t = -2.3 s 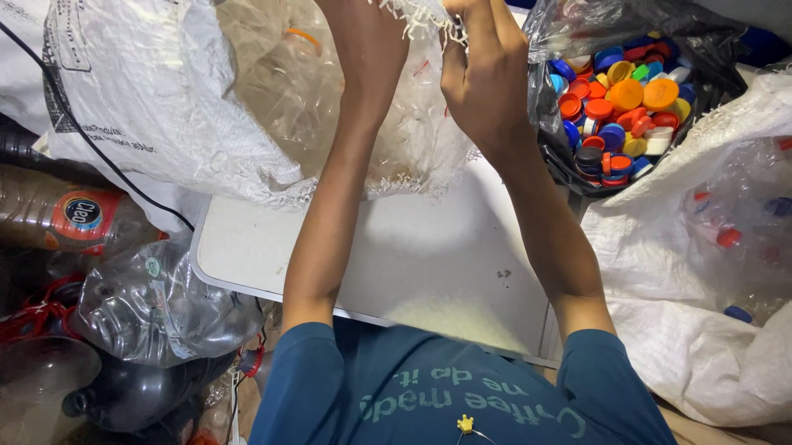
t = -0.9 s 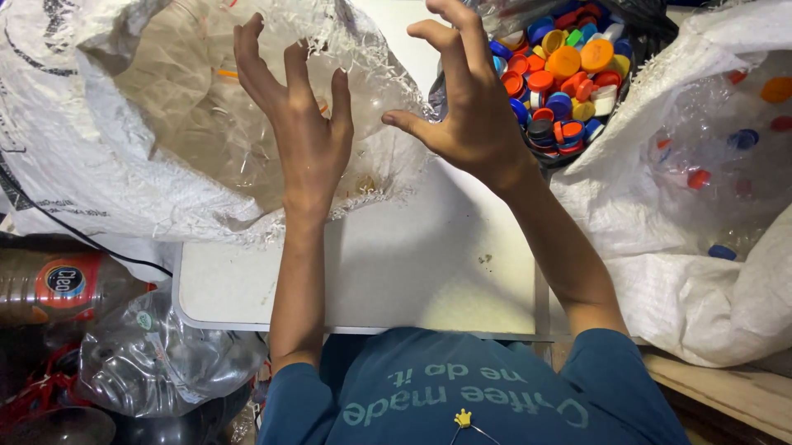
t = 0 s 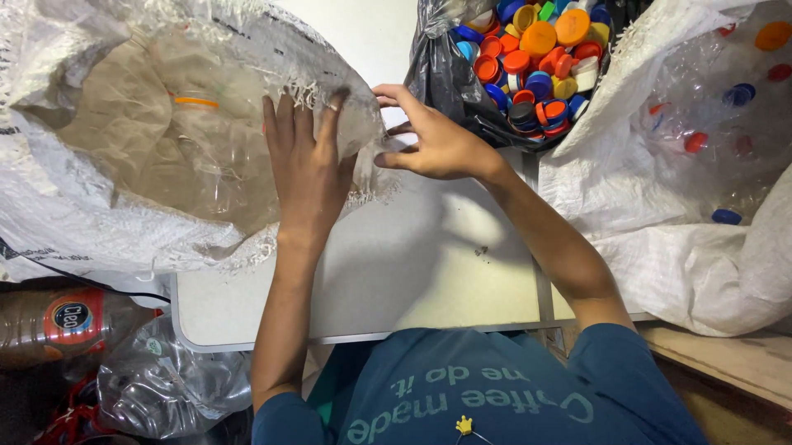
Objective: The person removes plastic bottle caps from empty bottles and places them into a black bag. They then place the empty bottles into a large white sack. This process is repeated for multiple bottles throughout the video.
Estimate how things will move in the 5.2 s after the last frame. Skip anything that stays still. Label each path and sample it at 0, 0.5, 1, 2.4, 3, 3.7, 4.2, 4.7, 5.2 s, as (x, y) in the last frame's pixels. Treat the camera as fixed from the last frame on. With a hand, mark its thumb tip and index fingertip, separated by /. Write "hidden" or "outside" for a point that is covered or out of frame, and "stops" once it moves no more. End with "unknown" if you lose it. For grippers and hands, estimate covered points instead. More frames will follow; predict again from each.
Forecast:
large white woven sack of uncapped bottles: (186, 136) (173, 142) (140, 142) (132, 146) (132, 151) (140, 146) (155, 151) (157, 148) (235, 110)
left hand: (352, 156)/(338, 92) (328, 125)/(301, 84) (293, 123)/(273, 79) (171, 173)/(130, 161) (126, 177)/outside (96, 195)/outside (49, 142)/outside (13, 158)/outside (326, 109)/(300, 77)
right hand: (372, 156)/(371, 89) (363, 144)/(382, 98) (340, 117)/(344, 116) (320, 110)/(327, 103) (248, 220)/(211, 187) (290, 141)/(274, 113) outside outside (505, 118)/(518, 85)

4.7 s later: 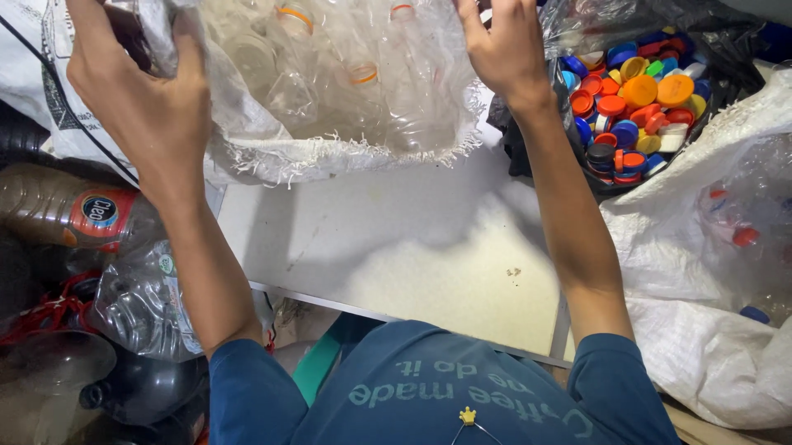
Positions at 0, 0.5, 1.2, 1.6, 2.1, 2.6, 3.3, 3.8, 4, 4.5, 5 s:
large white woven sack of uncapped bottles: (272, 80) (317, 68) stops
clear bottle with blue neck ring: hidden hidden outside outside (699, 170) (679, 175) (627, 172) (615, 187) (616, 197) (565, 208) (560, 214)
blue bottle cap: outside outside outside outside (705, 96) (685, 144) (642, 143) (629, 165) (695, 154) (734, 128) (694, 118)
left hand: (178, 42)/(128, 1) (470, 97)/(469, 60) (658, 277)/(694, 256) (747, 247)/(742, 245) (711, 158)/(722, 108) (672, 203)/(694, 153) (611, 199)/(616, 168) (603, 221)/(612, 206) (581, 237)/(607, 222) (549, 223)/(567, 188) (641, 191)/(680, 138)
right hand: outside (608, 166)/(629, 140) (771, 241)/outside outside (688, 267)/(707, 241) (699, 135)/(721, 140) (643, 145)/(673, 140) (650, 203)/(667, 176) (706, 184)/(731, 170) (736, 136)/(735, 156) (705, 126)/(716, 135)

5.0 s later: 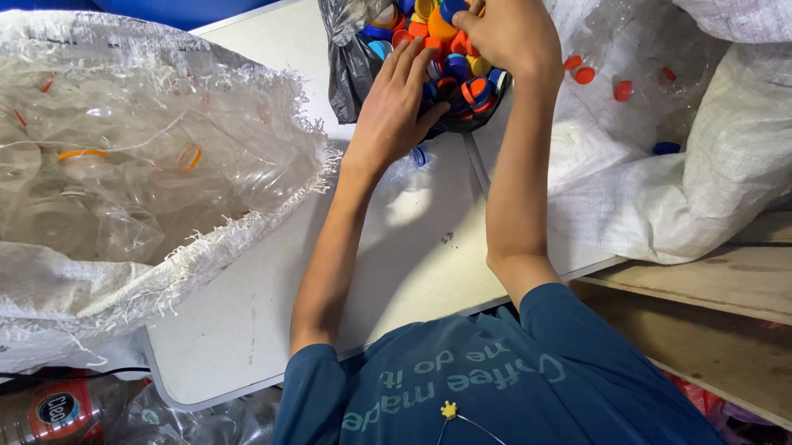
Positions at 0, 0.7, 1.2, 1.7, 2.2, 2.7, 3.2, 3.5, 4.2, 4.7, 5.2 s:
large white woven sack of uncapped bottles: (142, 179) (142, 179) (142, 179) (142, 179) (36, 248) (14, 257) (63, 218) (145, 176) stops
clear bottle with blue neck ring: (396, 171) (393, 166) (395, 138) (266, 128) (96, 136) (85, 127) (119, 115) stops
blue bottle cap: (453, 10) (444, 11) (436, 1) stops
crumpled clear bottle with red neck ring: (601, 44) (601, 44) (601, 44) (601, 44) (601, 44) (601, 44) (601, 44) (601, 44) (617, 27) (622, 34) (657, 57)
red bottle cap: (583, 74) (583, 74) (583, 74) (583, 74) (583, 74) (583, 74) (583, 74) (583, 74) (589, 51) (590, 54) (686, 49)
left hand: (444, 106)/(431, 45) (405, 180)/(392, 158) (400, 170)/(390, 142) (286, 150)/(256, 108) outside outside (47, 140)/outside (132, 126)/(77, 106) (583, 142)/(597, 99) (568, 138)/(574, 79) (567, 133)/(591, 70)
right hand: (456, 15)/(473, 15) (439, 24)/(458, 17) (410, 64)/(404, 18) (308, 132)/(277, 80) (124, 155)/(73, 101) (113, 139)/(111, 100) (230, 163)/(199, 128) (418, 114)/(417, 65) (589, 63)/(619, 26) (588, 51)/(622, 44) (701, 22)/(710, 43)

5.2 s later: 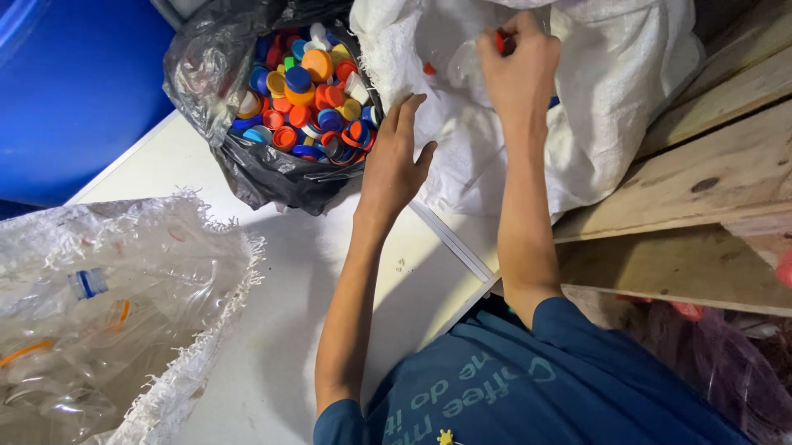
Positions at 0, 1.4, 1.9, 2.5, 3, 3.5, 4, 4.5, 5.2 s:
crumpled clear bottle with red neck ring: (476, 59) (285, 187) (264, 238) (289, 218) (335, 254) (335, 254) (335, 254) (335, 254) (343, 257)
red bottle cap: (500, 42) (297, 107) (291, 150) (290, 101) (297, 113) (311, 110) hidden hidden hidden
left hand: (433, 146)/(421, 95) (296, 147)/(308, 170) (254, 186)/(298, 192) (299, 214)/(303, 178) (344, 205)/(343, 202) (301, 147)/(268, 105) (322, 148)/(285, 98) (338, 184)/(324, 161) (347, 232)/(349, 188)
right hand: (484, 28)/(500, 39) (270, 94)/(294, 106) (257, 167)/(282, 150) (292, 114)/(280, 95) (287, 129)/(275, 109) (308, 121)/(295, 103) (315, 111)/(299, 106) (314, 98)/(291, 90) (301, 119)/(283, 104)

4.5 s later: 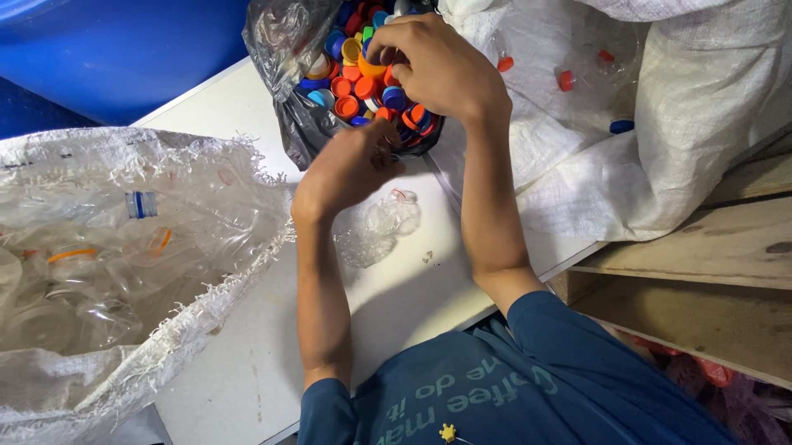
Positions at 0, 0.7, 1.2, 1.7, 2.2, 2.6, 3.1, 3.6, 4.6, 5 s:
crumpled clear bottle with red neck ring: (377, 226) (385, 231) (354, 184) (355, 128) (352, 149) (320, 104) (374, 124) (376, 177) (347, 131) (344, 114)
left hand: (395, 158)/(386, 131) (392, 208)/(402, 164) (311, 113)/(297, 93) (340, 161)/(379, 127) (364, 174)/(376, 142) (345, 106)/(326, 86) (402, 147)/(404, 138) (385, 186)/(395, 161) (344, 134)/(341, 98) (333, 93)/(329, 62)
right hand: (394, 65)/(373, 51) (378, 83)/(364, 63) (328, 152)/(306, 104) (336, 74)/(344, 54) (351, 170)/(364, 154) (291, 77)/(308, 90) (374, 94)/(363, 98) (395, 239)/(381, 223) (333, 128)/(357, 131) (371, 90)/(394, 103)

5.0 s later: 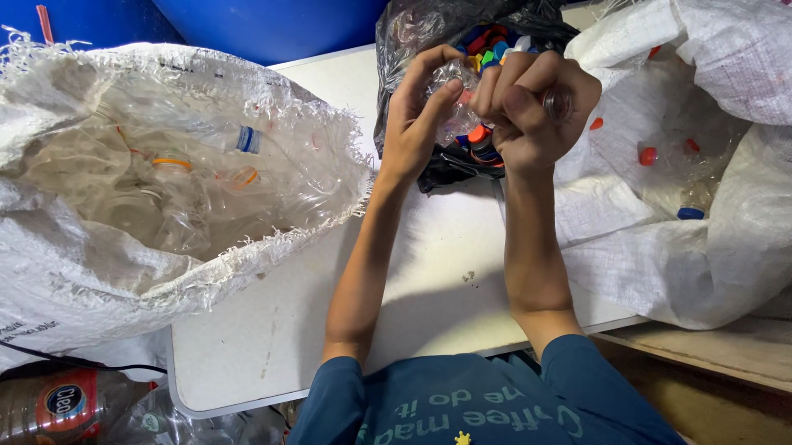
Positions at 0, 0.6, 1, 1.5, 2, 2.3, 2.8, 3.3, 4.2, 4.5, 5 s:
large white woven sack of uncapped bottles: (167, 198) (167, 198) (167, 198) (167, 198) (167, 198) (167, 198) (107, 226) (185, 178) stops
crumpled clear bottle with red neck ring: (470, 105) (449, 111) (443, 111) (435, 118) (401, 128) (340, 136) (259, 160) (191, 180) stops
clear bottle with red-orange cap: (658, 130) (658, 130) (658, 130) (658, 130) (658, 130) (658, 130) (658, 130) (658, 130) (689, 120) (690, 112) (613, 144)
left hand: (456, 84)/(460, 56) (425, 75)/(437, 74) (392, 58)/(414, 80) (383, 74)/(402, 94) (347, 78)/(353, 119) (238, 83)/(257, 117) outside (121, 175)/(103, 173) (604, 184)/(617, 155) (615, 174)/(625, 142) (618, 191)/(633, 98)
right hand: (509, 90)/(521, 109) (523, 63)/(522, 87) (520, 51)/(520, 83) (503, 84)/(503, 102) (446, 104)/(448, 120) (350, 169)/(334, 132) (116, 210)/(105, 178) (246, 181)/(234, 159) (670, 132)/(697, 108) (659, 124)/(711, 101) (643, 144)/(671, 107)

